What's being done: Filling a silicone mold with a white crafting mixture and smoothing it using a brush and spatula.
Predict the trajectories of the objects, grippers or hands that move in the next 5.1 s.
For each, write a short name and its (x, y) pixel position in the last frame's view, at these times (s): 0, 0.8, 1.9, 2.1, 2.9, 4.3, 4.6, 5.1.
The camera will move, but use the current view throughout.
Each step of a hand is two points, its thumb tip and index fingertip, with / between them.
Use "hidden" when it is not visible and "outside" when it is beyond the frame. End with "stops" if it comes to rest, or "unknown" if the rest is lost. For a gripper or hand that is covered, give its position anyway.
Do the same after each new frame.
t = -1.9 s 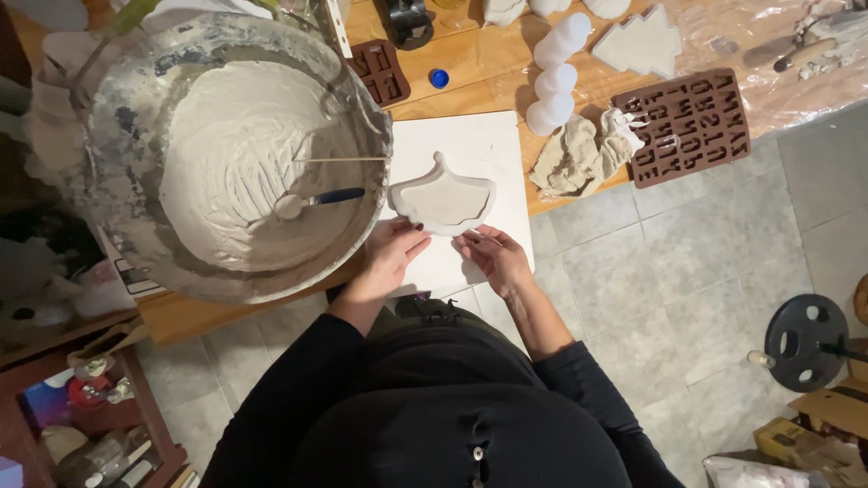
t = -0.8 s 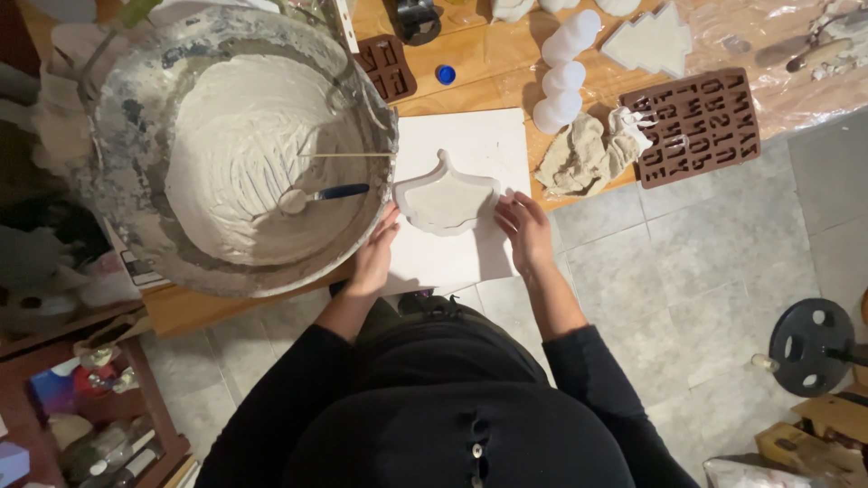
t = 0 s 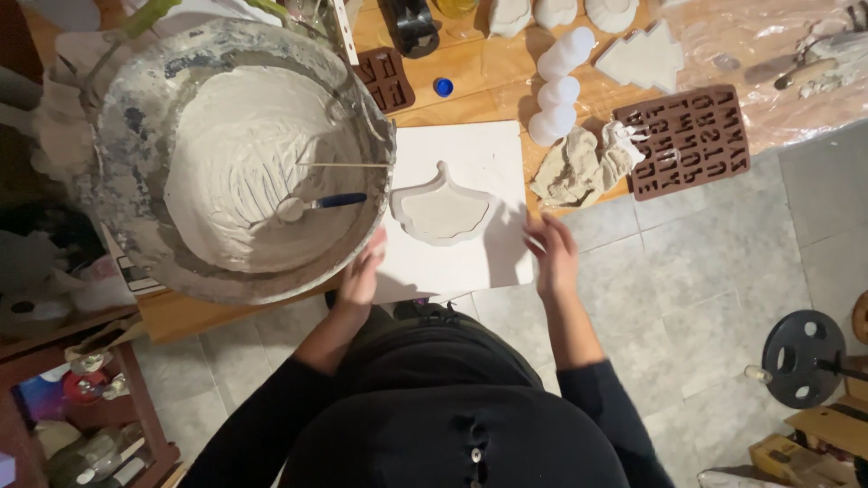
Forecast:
left hand: (375, 251)/(378, 229) (331, 295)/(343, 293) (347, 286)/(358, 286) (349, 284)/(360, 281) (352, 281)/(364, 277) (351, 282)/(364, 281) (353, 286)/(364, 283) (411, 286)/(420, 281)
right hand: (551, 224)/(545, 214) (506, 291)/(461, 275) (509, 292)/(468, 272) (510, 293)/(466, 273) (500, 295)/(462, 279) (499, 295)/(469, 277) (494, 292)/(466, 279) (565, 319)/(545, 310)

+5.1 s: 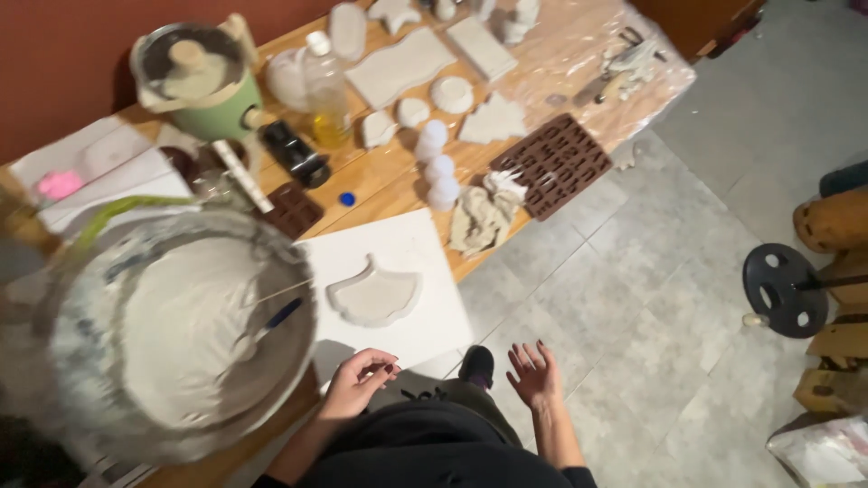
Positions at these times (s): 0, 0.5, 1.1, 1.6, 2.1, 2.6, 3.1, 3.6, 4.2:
small white figurine mold: (519, 19) (519, 19) (519, 19) (523, 53) (531, 37) (524, 39) (514, 30) (514, 30) (504, 41)
left hand: (386, 370)/(393, 363) (513, 238)/(515, 229) (523, 101)/(514, 86) (508, 101)/(489, 72) (509, 102)/(491, 72) (513, 106)/(489, 79) (488, 211)/(481, 205) (471, 147)/(458, 132) (481, 113)/(465, 92)
right hand: (541, 343)/(523, 342) (608, 303)/(592, 302) (590, 110)/(595, 89) (508, 94)/(508, 69) (507, 92)/(506, 72) (499, 99)/(497, 79) (514, 120)/(509, 99) (479, 101)/(482, 81) (480, 109)/(478, 87)

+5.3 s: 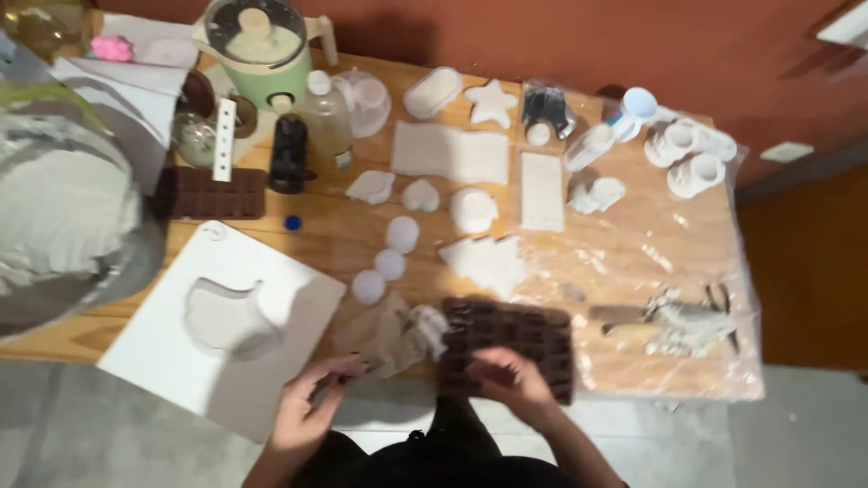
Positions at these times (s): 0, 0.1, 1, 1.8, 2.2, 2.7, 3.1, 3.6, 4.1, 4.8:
left hand: (341, 385)/(352, 366) (301, 391)/(320, 367) (175, 379)/(196, 373) (237, 384)/(253, 377) (371, 240)/(359, 208) (392, 224)/(376, 186) (377, 250)/(362, 203) (222, 397)/(246, 380) (162, 386)/(183, 371) (162, 382)/(183, 368)
right hand: (484, 386)/(478, 359) (450, 406)/(445, 382) (371, 424)/(345, 416) (375, 448)/(363, 437) (399, 449)/(385, 444) (419, 456)/(404, 453) (413, 447)/(400, 444) (382, 444)/(350, 426) (354, 411)/(327, 381) (361, 420)/(338, 393)

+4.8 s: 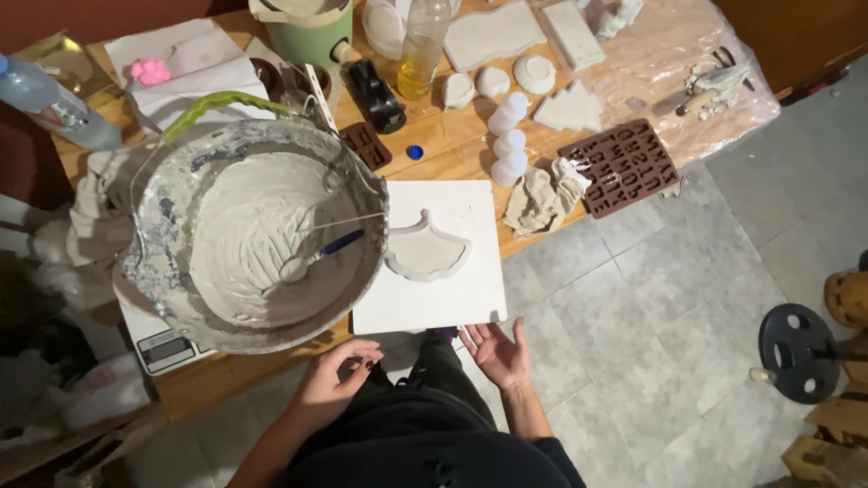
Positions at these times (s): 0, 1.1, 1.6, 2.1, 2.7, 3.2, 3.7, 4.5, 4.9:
ginkgo leaf silicone mold filled with white mixture: (426, 252) (426, 252) (426, 252) (422, 270) (427, 283) (437, 288) (441, 290) (438, 301) (432, 296)
left hand: (366, 367)/(376, 347) (369, 371)/(376, 352) (367, 353)/(369, 323) (383, 282)/(374, 268) (390, 333)/(382, 290) (402, 347)/(399, 314) (396, 345)/(400, 317) (390, 281)/(437, 288) (387, 277)/(429, 283)
right hand: (521, 316)/(484, 312) (522, 315)/(477, 307) (538, 320)/(531, 321) (495, 267)/(490, 257) (477, 322)/(470, 314) (474, 336)/(460, 328) (468, 334)/(461, 327) (475, 339)/(456, 337) (483, 313)/(469, 307)

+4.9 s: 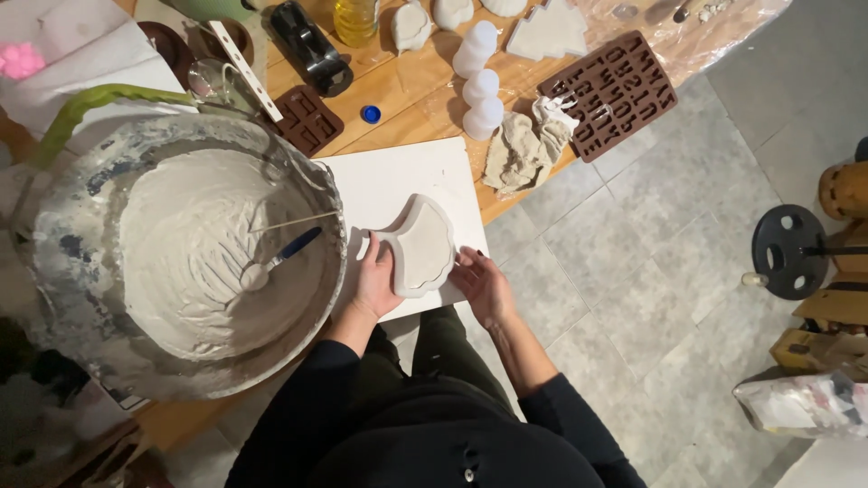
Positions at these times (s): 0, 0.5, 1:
ginkgo leaf silicone mold filled with white mixture: (420, 247) (441, 236) (601, 140)
left hand: (369, 232)/(417, 231) (386, 214)/(435, 214) (559, 107)/(602, 117)
right hand: (479, 256)/(463, 251) (499, 217)/(463, 212) (678, 123)/(637, 111)

